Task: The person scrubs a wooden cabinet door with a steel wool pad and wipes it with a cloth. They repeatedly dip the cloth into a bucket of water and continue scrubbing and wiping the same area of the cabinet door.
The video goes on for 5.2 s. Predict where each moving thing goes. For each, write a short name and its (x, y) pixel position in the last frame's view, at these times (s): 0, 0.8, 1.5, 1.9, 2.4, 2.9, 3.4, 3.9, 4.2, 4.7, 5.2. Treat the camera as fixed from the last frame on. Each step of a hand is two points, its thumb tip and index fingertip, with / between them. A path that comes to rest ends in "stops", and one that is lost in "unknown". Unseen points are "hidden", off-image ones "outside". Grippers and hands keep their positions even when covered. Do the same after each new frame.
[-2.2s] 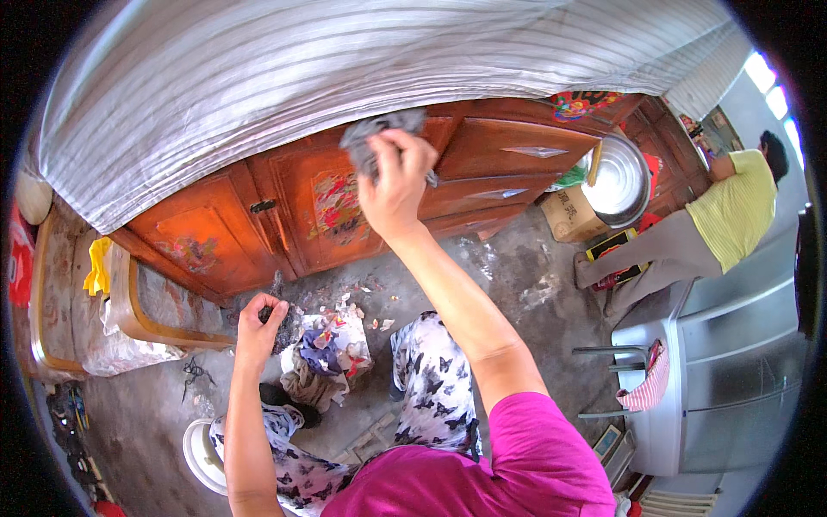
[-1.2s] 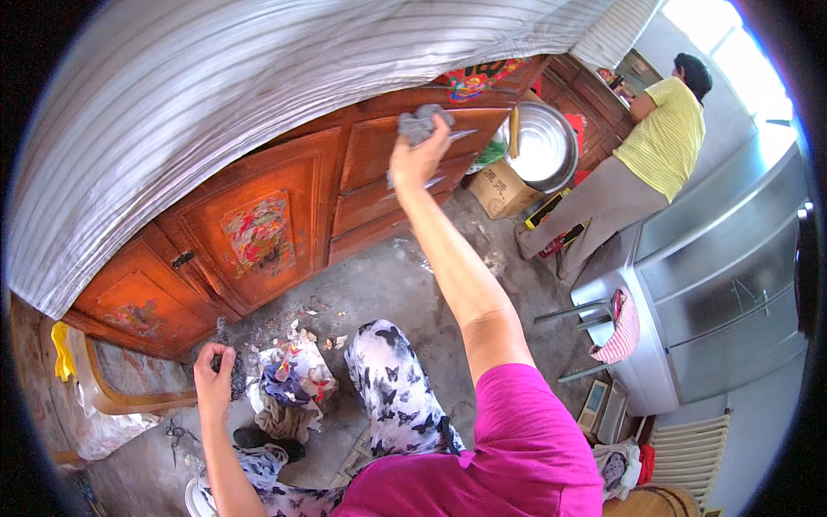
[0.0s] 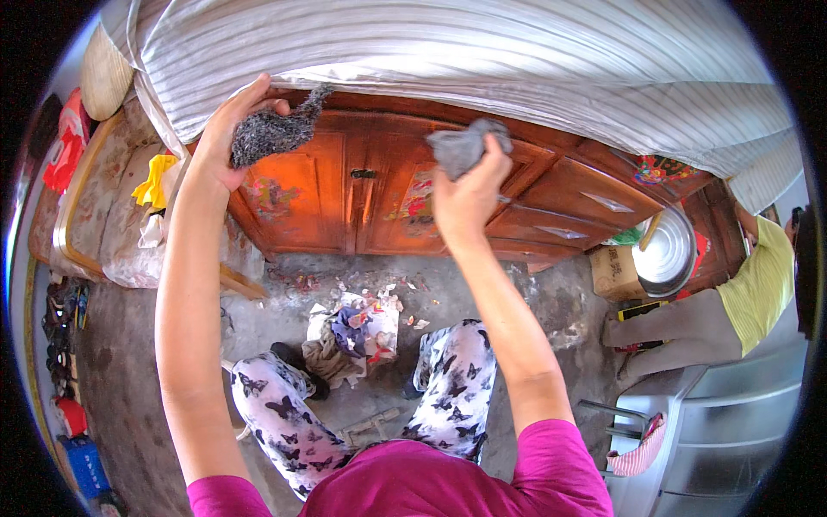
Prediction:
grey cloth: (463, 146) (472, 165) (347, 132) (488, 159) (486, 201) (454, 206) (414, 174) (479, 223) (492, 225) (489, 231) (479, 229)
steel wool pad: (273, 133) (263, 138) (252, 129) (249, 148) (282, 228) (323, 255) (322, 249) (430, 174) (403, 198) (396, 196) (410, 185)
left hand: (266, 75)/(279, 93) (277, 74)/(291, 99) (251, 69)/(262, 87) (251, 97)/(271, 106) (265, 182)/(297, 192) (310, 253)/(320, 246) (313, 244)/(311, 226) (414, 185)/(433, 157) (406, 214)/(416, 205) (395, 210)/(411, 190) (397, 201)/(416, 189)
right hand: (443, 166)/(491, 135) (494, 170)/(471, 139) (347, 156)/(325, 129) (495, 171)/(486, 146) (480, 213)/(501, 197) (448, 220)/(467, 202) (421, 195)/(428, 175) (491, 218)/(503, 212) (494, 224)/(506, 213) (494, 227)/(501, 213) (487, 221)/(489, 209)

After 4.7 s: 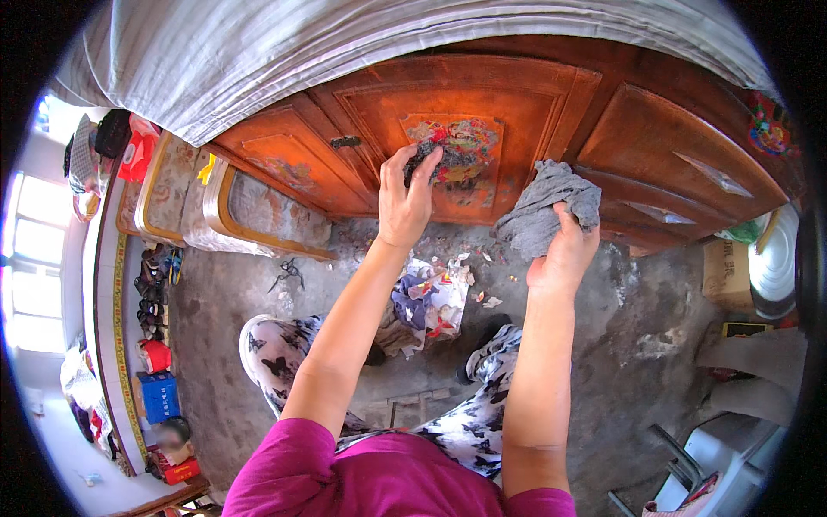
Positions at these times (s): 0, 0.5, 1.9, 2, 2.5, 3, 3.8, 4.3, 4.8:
grey cloth: (549, 207) (540, 202) (537, 197) stops
steel wool pad: (424, 160) (433, 145) (442, 152) (443, 143) (474, 149) (478, 163) (483, 168) (489, 160) (483, 182)
left hand: (428, 177)/(438, 152) (421, 167)/(438, 151) (430, 167)/(439, 148) (432, 159)/(442, 140) (458, 153)/(473, 146) (465, 162)/(480, 155) (474, 167)/(490, 164) (478, 163)/(492, 160) (472, 187)/(484, 184)
right hand: (556, 202)/(568, 181) (549, 193)/(557, 175) (543, 184)/(564, 173) (542, 184)/(562, 173) (542, 183)/(559, 173) (540, 181)/(558, 170) stops

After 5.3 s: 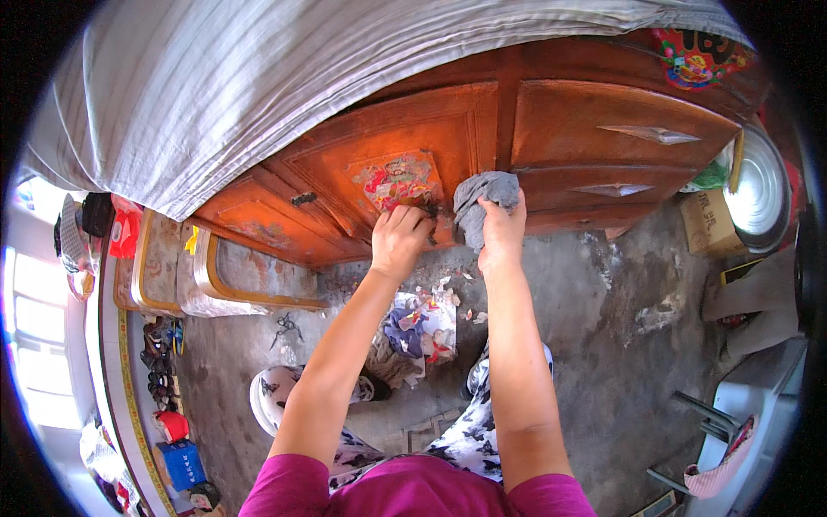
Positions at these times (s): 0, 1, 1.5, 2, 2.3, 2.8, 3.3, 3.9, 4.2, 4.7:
steel wool pad: (424, 216) (421, 186) (421, 164) (422, 178) (425, 188) (434, 203) (415, 227) (423, 225) (410, 212) (388, 251)
left hand: (426, 227)/(432, 220) (420, 201)/(429, 194) (418, 182)/(428, 172) (418, 191)/(427, 182) (421, 201)/(432, 189) (421, 208)/(434, 201) (411, 244)/(421, 234) (410, 237)/(419, 230) (396, 221)/(404, 211) (391, 253)/(390, 247)

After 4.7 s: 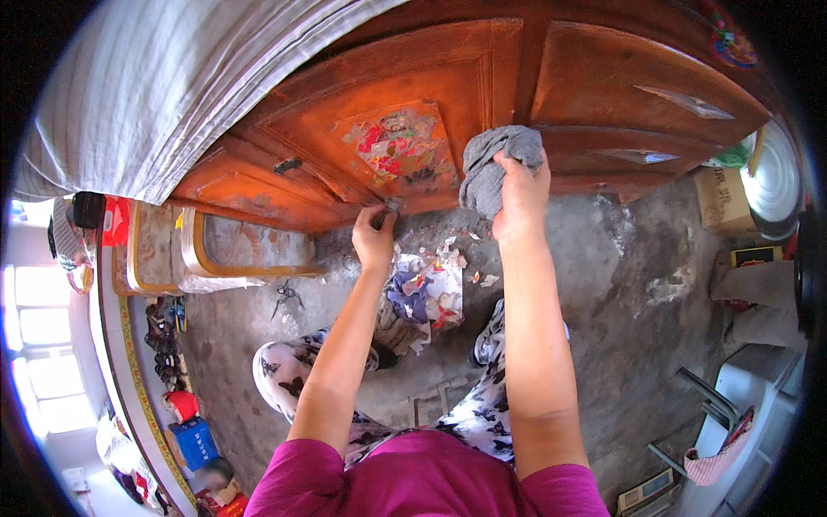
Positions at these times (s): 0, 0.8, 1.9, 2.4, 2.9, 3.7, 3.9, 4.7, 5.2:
steel wool pad: (385, 213) (390, 191) (384, 183) (356, 171) (376, 170) (377, 173) (383, 184) (377, 169) (382, 169)
left hand: (388, 214)/(387, 209) (378, 182)/(379, 184) (373, 177)/(369, 178) (359, 173)/(347, 174) (369, 176)/(358, 164) (370, 179)/(359, 167) (377, 189)/(371, 178) (371, 182)/(364, 170) (373, 180)/(371, 172)

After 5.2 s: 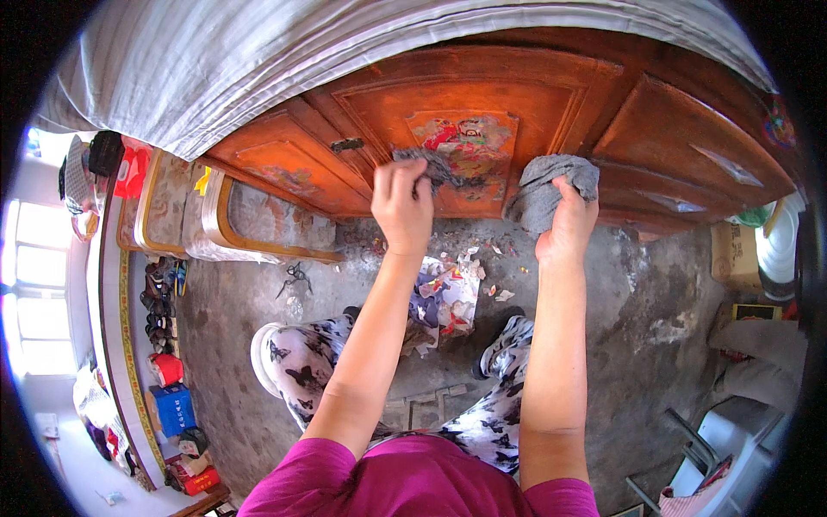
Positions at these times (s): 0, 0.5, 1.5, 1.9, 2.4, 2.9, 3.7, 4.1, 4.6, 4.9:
grey cloth: (553, 187) (554, 189) (552, 188) (554, 189) (551, 190) (545, 189) (436, 236) (412, 191) (399, 213) (396, 188)
steel wool pad: (433, 169) (431, 172) (428, 166) (432, 188) (428, 189) (430, 227) (402, 238) (406, 276) (399, 254) (422, 241)
left hand: (422, 179)/(423, 170) (420, 187)/(423, 176) (418, 185)/(419, 170) (423, 201)/(424, 188) (425, 199)/(425, 187) (423, 235)/(427, 218) (403, 214)/(395, 211) (414, 234)/(413, 221) (392, 227)/(377, 208) (388, 206)/(376, 171)
right hand: (554, 175)/(570, 163) (555, 176)/(572, 164) (553, 174)/(569, 161) (555, 176)/(569, 163) (552, 174)/(566, 162) (550, 175)/(567, 164) (431, 210)/(439, 210) (402, 187)/(417, 177) (414, 215)/(427, 210) (425, 192)/(418, 194)

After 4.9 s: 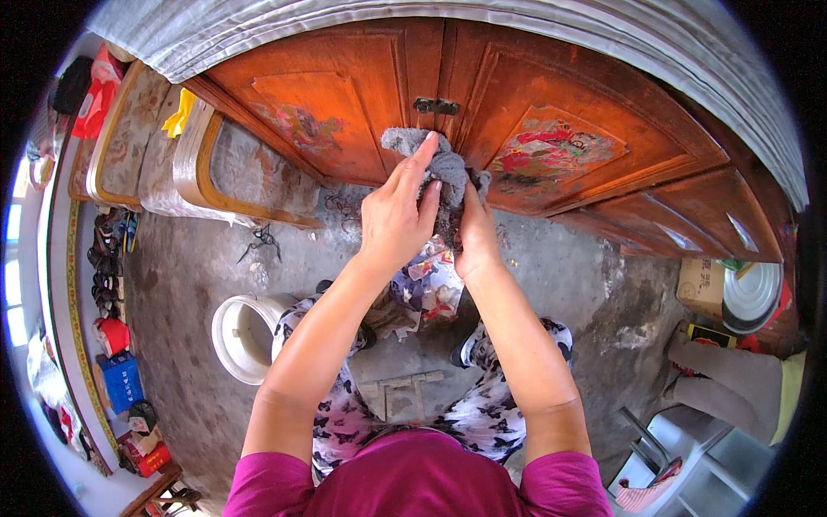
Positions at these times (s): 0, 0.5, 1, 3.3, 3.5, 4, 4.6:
grey cloth: (437, 164) (450, 199) (437, 190) (444, 174) (440, 170) (430, 177) (484, 191)
steel wool pad: (446, 226) (426, 239) (421, 233) (418, 188) (412, 182) (410, 224) (411, 207)
left hand: (432, 185)/(434, 143) (421, 209)/(412, 191) (419, 195)/(403, 180) (416, 198)/(413, 164) (407, 195)/(407, 162) (400, 194)/(397, 163) (424, 185)/(404, 170)
right hand: (463, 175)/(447, 173) (448, 186)/(452, 182) (442, 169)/(443, 170) (440, 165)/(466, 156) (439, 161)/(467, 155) (448, 144)/(476, 149) (507, 163)/(506, 159)

